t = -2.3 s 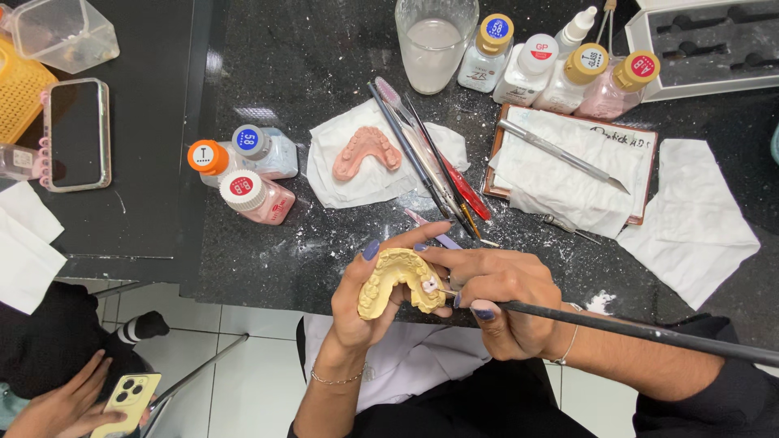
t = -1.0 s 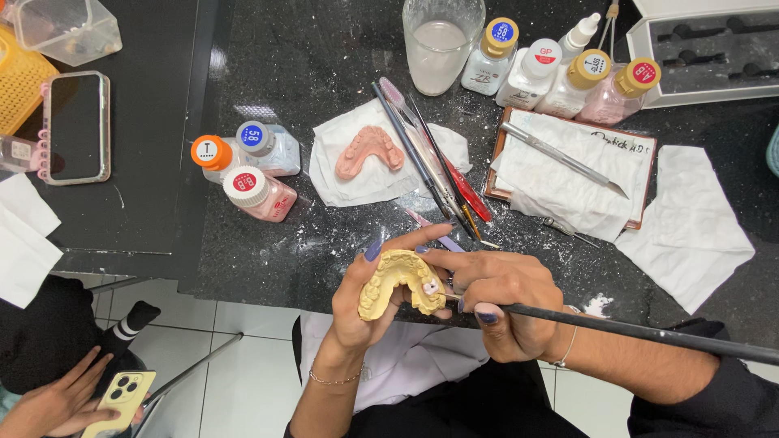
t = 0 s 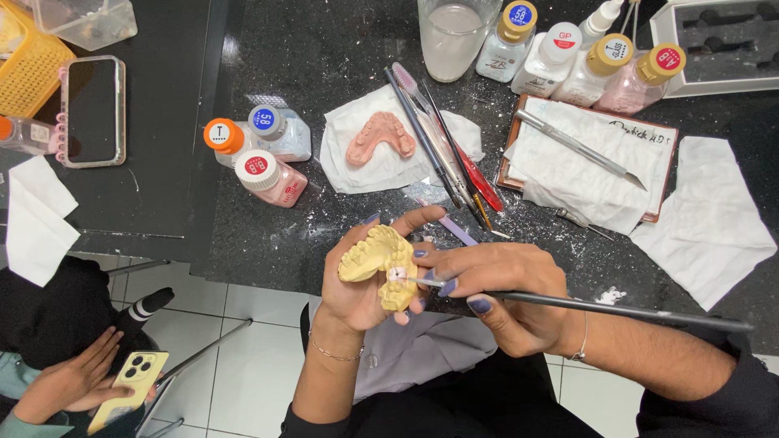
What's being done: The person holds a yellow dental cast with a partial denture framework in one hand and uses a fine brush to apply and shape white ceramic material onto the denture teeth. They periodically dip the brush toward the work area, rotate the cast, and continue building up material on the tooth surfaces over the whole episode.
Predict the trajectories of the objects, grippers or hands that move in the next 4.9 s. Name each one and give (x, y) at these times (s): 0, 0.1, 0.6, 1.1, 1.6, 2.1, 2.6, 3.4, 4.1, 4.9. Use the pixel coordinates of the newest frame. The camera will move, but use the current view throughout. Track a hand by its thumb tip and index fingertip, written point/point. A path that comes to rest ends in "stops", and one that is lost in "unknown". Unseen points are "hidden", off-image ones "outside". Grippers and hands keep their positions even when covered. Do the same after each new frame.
yellow dental cast: (386, 259) (388, 264) (390, 266) (390, 266) (389, 266) (391, 267) (390, 267) (385, 255) (372, 231) (381, 238)
long black-handled fine brush: (582, 304) (594, 300) (598, 317) (605, 311) (601, 320) (602, 321) (598, 335) (612, 286) (556, 285) (562, 312)
left hand: (370, 218)/(441, 211) (373, 221)/(444, 217) (374, 223)/(444, 220) (375, 225)/(440, 222) (374, 226)/(440, 227) (375, 227)/(440, 226) (374, 229)/(438, 227) (365, 220)/(429, 217) (339, 217)/(389, 184) (366, 257)/(373, 191)
right hand: (477, 291)/(466, 282) (481, 294)/(469, 286) (472, 302)/(465, 295) (478, 301)/(472, 295) (472, 304)/(469, 293) (483, 301)/(476, 293) (471, 315)/(468, 305) (523, 262)/(513, 249) (490, 249)/(481, 231) (470, 269)/(460, 258)

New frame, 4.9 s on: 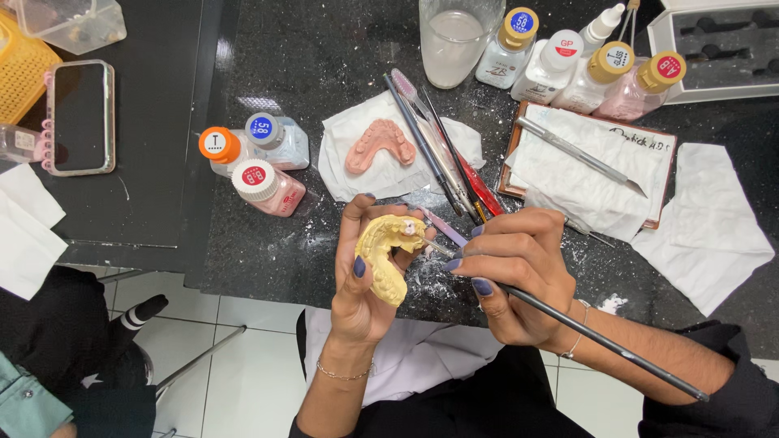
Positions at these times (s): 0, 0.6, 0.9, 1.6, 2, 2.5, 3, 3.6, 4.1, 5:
yellow dental cast: (381, 246) (381, 247) (381, 247) (381, 248) (381, 245) (379, 237) (380, 241) (373, 245) (368, 247) (339, 261)
long black-handled fine brush: (566, 320) (574, 321) (575, 320) (570, 325) (572, 322) (557, 322) (562, 333) (567, 321) (682, 132) (573, 168)
left hand: (367, 266)/(372, 198) (366, 269)/(374, 199) (366, 267)/(374, 199) (368, 268)/(374, 199) (354, 256)/(383, 198) (335, 232)/(385, 200) (337, 231)/(389, 204) (337, 254)/(383, 201) (329, 263)/(375, 202) (291, 268)/(343, 224)
right hand: (472, 277)/(462, 266) (472, 278)/(465, 270) (471, 278)/(464, 270) (466, 282)/(460, 272) (476, 279)/(472, 267) (483, 288)/(470, 277) (475, 298)/(463, 284) (492, 282)/(503, 274) (594, 102)/(587, 83) (502, 154)/(512, 144)

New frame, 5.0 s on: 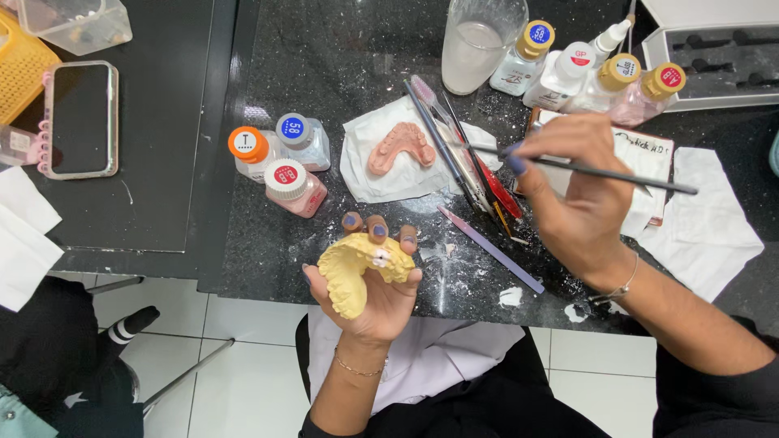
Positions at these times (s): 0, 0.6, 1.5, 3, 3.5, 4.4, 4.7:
yellow dental cast: (353, 263) (341, 260) (365, 261) (402, 242) (411, 252) (414, 258) (414, 259)
long black-handled fine brush: (584, 169) (518, 144) (478, 127) (554, 277) (616, 265) (623, 309) (622, 314)
left hand: (306, 270)/(356, 227) (296, 264)/(337, 233) (318, 261)/(366, 237) (362, 245)/(406, 208) (378, 258)/(418, 209) (384, 261)/(427, 216) (384, 262)/(428, 215)
right hand: (516, 157)/(526, 147) (486, 156)/(476, 135) (462, 136)/(454, 129) (486, 256)/(489, 240) (521, 270)/(501, 258) (498, 293)/(491, 279) (494, 291)/(485, 280)

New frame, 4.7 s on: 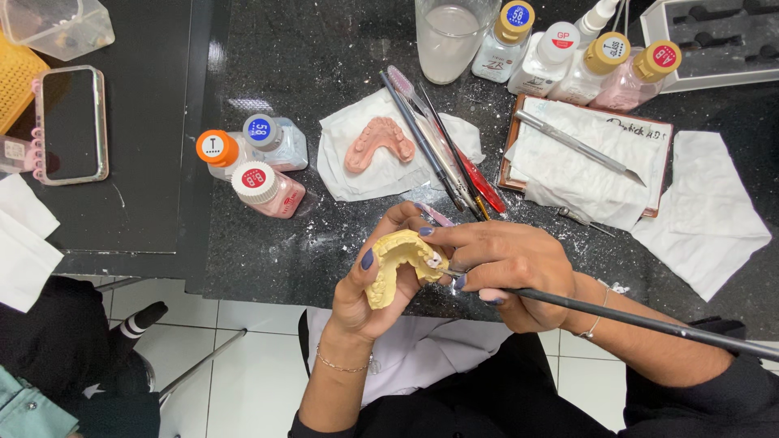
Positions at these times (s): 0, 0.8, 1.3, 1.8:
yellow dental cast: (400, 255) (371, 230) (391, 244) (390, 244)
long black-handled fine brush: (609, 313) (566, 263) (552, 255) (547, 254)
left hand: (367, 261)/(417, 209) (325, 237)/(377, 190) (346, 246)/(399, 211) (346, 245)/(402, 213)
right hand: (478, 289)/(470, 278) (504, 225)/(496, 209) (490, 222)/(470, 203) (482, 225)/(463, 210)

